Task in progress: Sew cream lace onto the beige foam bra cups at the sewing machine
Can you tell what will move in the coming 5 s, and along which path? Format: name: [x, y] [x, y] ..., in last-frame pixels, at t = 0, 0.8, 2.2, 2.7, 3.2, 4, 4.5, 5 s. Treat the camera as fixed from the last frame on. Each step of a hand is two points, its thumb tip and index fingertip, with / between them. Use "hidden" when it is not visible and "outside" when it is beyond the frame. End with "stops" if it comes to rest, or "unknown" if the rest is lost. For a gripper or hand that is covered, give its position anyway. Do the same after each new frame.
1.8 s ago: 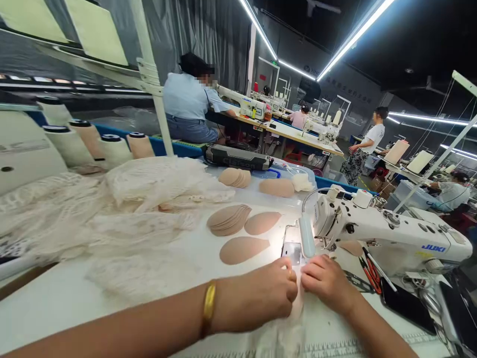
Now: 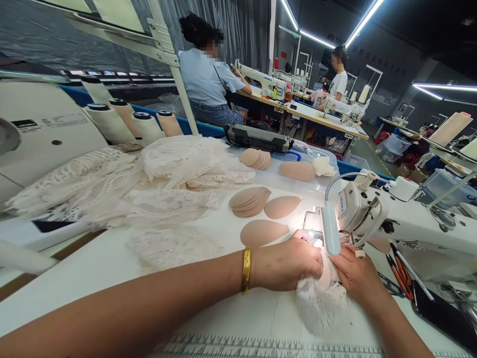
cream lace piece: [322, 300] [321, 299] [315, 270] [314, 274] [316, 265] [315, 260] [317, 262] [320, 262]
beige foam bra cup: [324, 271] [324, 270] [316, 244] [317, 242] [318, 245] [317, 238] stops
left hand: [297, 271]/[305, 285] [292, 269]/[302, 282] [294, 247]/[309, 256] [291, 252]/[302, 259] [304, 284]/[303, 265] [301, 245]/[310, 257] [299, 246]/[307, 256] [297, 247]/[307, 258]
right hand: [341, 261]/[328, 260] [344, 267]/[329, 270] [348, 252]/[339, 244] [348, 257]/[337, 248] [342, 260]/[329, 260] [335, 257]/[327, 248] [339, 257]/[332, 249] [344, 251]/[339, 249]

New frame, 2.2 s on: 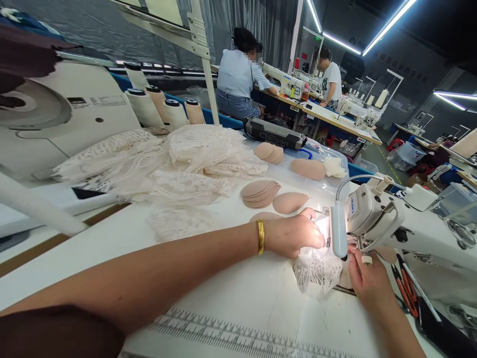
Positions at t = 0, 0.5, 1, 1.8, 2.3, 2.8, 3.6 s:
cream lace piece: [317, 271] [316, 273] [319, 265] [318, 260] [320, 262] [323, 263] [321, 252]
left hand: [298, 244]/[312, 255] [295, 249]/[304, 257] [304, 283]/[305, 263] [305, 242]/[313, 256] [303, 244]/[310, 255] [301, 244]/[310, 256] [307, 247]/[306, 254]
right hand: [352, 257]/[343, 247] [352, 262]/[341, 251] [345, 265]/[331, 262] [338, 260]/[330, 250] [343, 260]/[335, 251] [348, 255]/[343, 252] [348, 259]/[343, 255]

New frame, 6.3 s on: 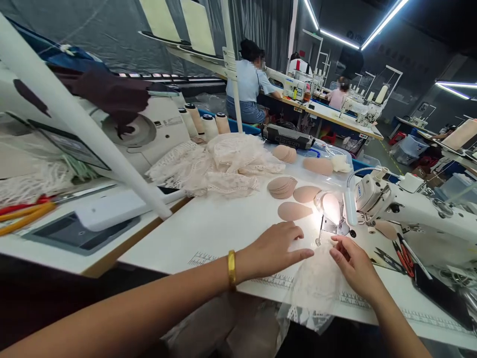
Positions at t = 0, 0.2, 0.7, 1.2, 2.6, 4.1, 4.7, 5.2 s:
cream lace piece: [315, 283] [316, 284] [307, 255] [303, 251] [321, 242] [330, 237] [329, 238] [338, 240]
beige foam bra cup: [279, 185] [279, 185] [279, 185] [283, 180] [326, 234] [334, 229] [333, 228] [323, 241]
left hand: [312, 252]/[301, 242] [325, 254]/[317, 248] [310, 226]/[303, 219] [282, 176]/[284, 178] [319, 236]/[312, 244] [332, 232]/[329, 234] [331, 225]/[327, 228] [328, 251]/[336, 246]
right hand: [333, 250]/[330, 242] [334, 254]/[332, 242] [337, 235]/[333, 247] [334, 232]/[327, 242] [338, 239]/[326, 239] [345, 239]/[336, 237] [345, 238]/[338, 240] unknown

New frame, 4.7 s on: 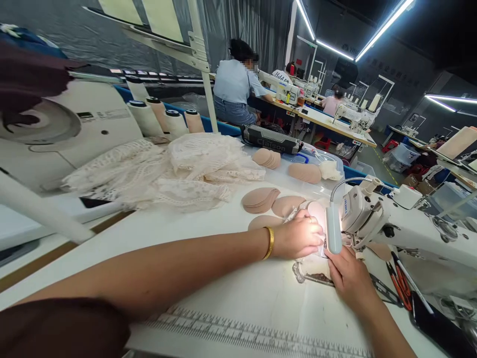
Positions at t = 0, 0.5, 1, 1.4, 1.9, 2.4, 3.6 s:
cream lace piece: [313, 263] [324, 266] [281, 302] [283, 294] [291, 292] [293, 261] [310, 302]
beige foam bra cup: [319, 249] [305, 268] [283, 298] [293, 296] [301, 294] [302, 267] [321, 265]
left hand: [316, 245]/[312, 250] [309, 282]/[319, 276] [275, 276]/[283, 271] [284, 270]/[291, 266] [297, 271]/[299, 270] unknown

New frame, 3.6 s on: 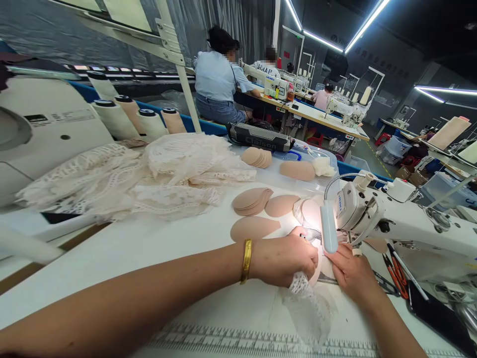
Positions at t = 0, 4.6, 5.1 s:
cream lace piece: [309, 301] [320, 258] [320, 263]
beige foam bra cup: [318, 264] [317, 238] [317, 239]
left hand: [295, 276]/[302, 290] [310, 249]/[313, 256] unknown
right hand: [337, 261]/[323, 256] [343, 251]/[336, 248] [339, 265]/[327, 265]

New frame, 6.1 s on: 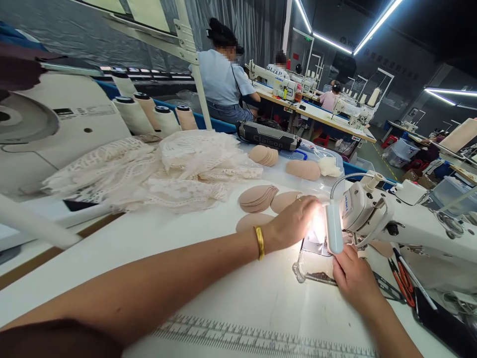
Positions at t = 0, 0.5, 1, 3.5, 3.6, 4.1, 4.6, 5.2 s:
cream lace piece: [316, 214] [316, 236] [317, 260] [283, 297] [291, 296] [286, 313] [294, 279] [303, 286]
beige foam bra cup: [317, 211] hidden hidden [271, 329] [275, 321] [288, 294] [296, 277] [298, 286]
cream lace piece: [316, 235] [316, 235] [316, 235] outside outside outside [191, 259] [191, 259]
black thread snips: [391, 290] [391, 290] [391, 290] hidden [356, 284] [301, 288] [319, 284] [385, 290]

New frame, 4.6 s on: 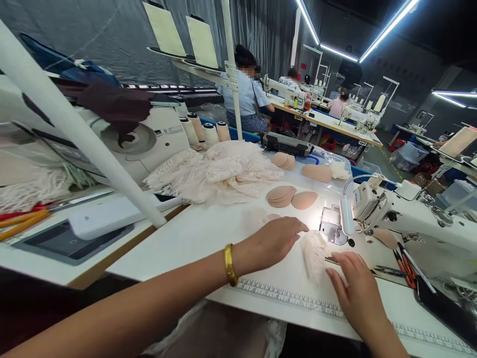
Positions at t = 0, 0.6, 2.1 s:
beige foam bra cup: [315, 253] [318, 257] [304, 251]
black thread snips: [332, 261] [386, 266] [386, 266]
left hand: [296, 234]/[306, 232] [324, 246]/[310, 246] [279, 188]/[278, 194]
right hand: [332, 266]/[331, 253] [344, 250]/[335, 254] [329, 237]/[322, 247]

